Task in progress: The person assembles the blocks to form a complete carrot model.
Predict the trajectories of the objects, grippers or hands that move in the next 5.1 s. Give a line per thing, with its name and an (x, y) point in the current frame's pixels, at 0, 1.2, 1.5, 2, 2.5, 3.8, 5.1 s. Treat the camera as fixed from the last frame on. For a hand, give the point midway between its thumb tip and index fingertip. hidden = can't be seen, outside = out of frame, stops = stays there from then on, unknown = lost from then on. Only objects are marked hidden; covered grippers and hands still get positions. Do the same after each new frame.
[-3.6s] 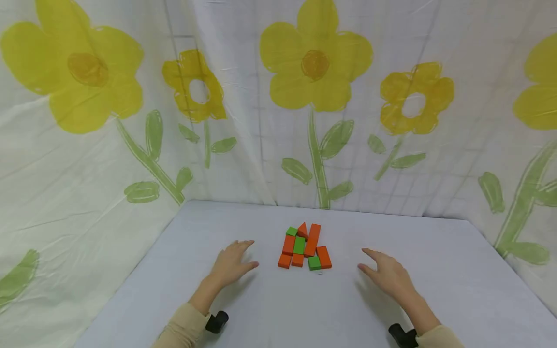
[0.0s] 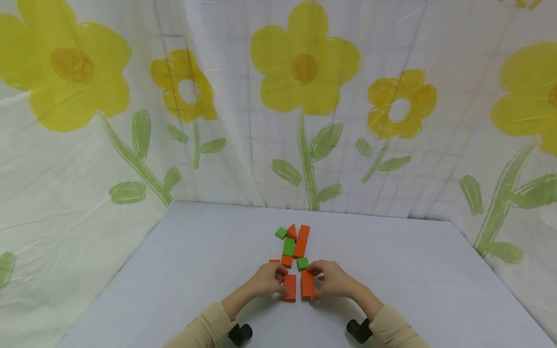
orange rectangular block: (300, 248) (300, 248) (300, 248) (310, 250) (321, 270) (315, 289) (315, 286)
right hand: (304, 286) (307, 252) (297, 249) (308, 253) (319, 272) (313, 291) (285, 267)

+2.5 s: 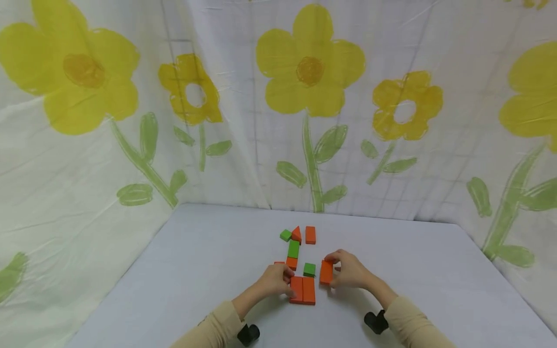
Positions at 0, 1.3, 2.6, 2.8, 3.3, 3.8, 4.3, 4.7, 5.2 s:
orange rectangular block: (326, 273) (321, 291) (320, 286) stops
small orange square block: (292, 263) (292, 263) (292, 263) (292, 265) (292, 262) (296, 256) (305, 300) (303, 312) (303, 309)
right hand: (324, 274) (318, 294) (290, 269) (288, 269) (286, 266) (292, 260) (303, 304) (302, 317) (300, 313)

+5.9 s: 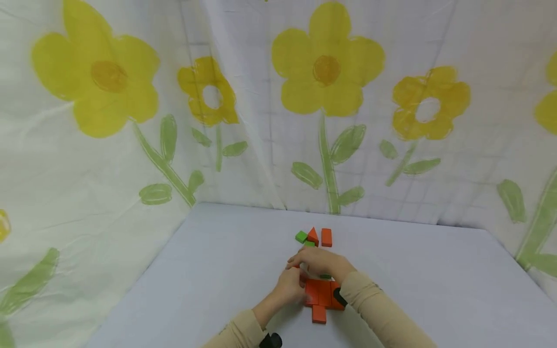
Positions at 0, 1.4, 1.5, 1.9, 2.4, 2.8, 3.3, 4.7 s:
orange rectangular block: (326, 237) (326, 237) (326, 237) (326, 237) (326, 237) (326, 237) (332, 239) (325, 330)
right hand: (294, 267) (328, 317) (329, 322) (330, 323) (327, 308) (327, 247) (333, 248) (325, 337)

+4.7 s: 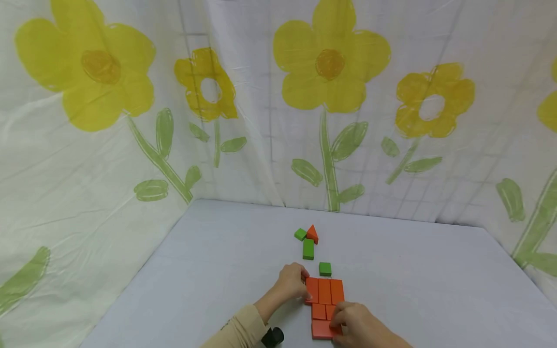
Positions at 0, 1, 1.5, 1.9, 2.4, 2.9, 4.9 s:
orange triangular block: (312, 233) (312, 233) (312, 233) (312, 233) (323, 233) (319, 310) (327, 340)
right hand: (327, 337) (324, 299) (316, 240) (314, 240) (327, 237) (326, 307) (313, 250)

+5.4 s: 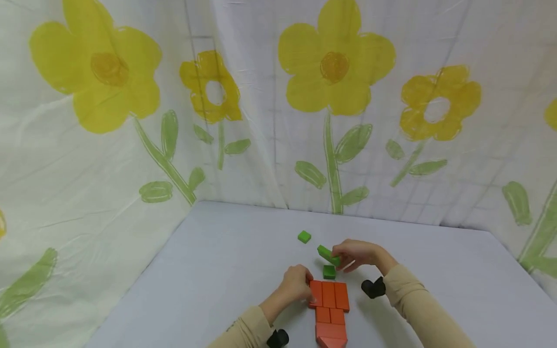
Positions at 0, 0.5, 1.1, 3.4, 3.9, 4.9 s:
green rectangular block: (329, 255) (323, 234) (326, 271) (326, 276) stops
small green square block: (329, 272) (329, 272) (329, 272) (306, 253) (312, 261) (311, 265)
right hand: (330, 259) (320, 242) (328, 273) (305, 255) (310, 263) (312, 245)

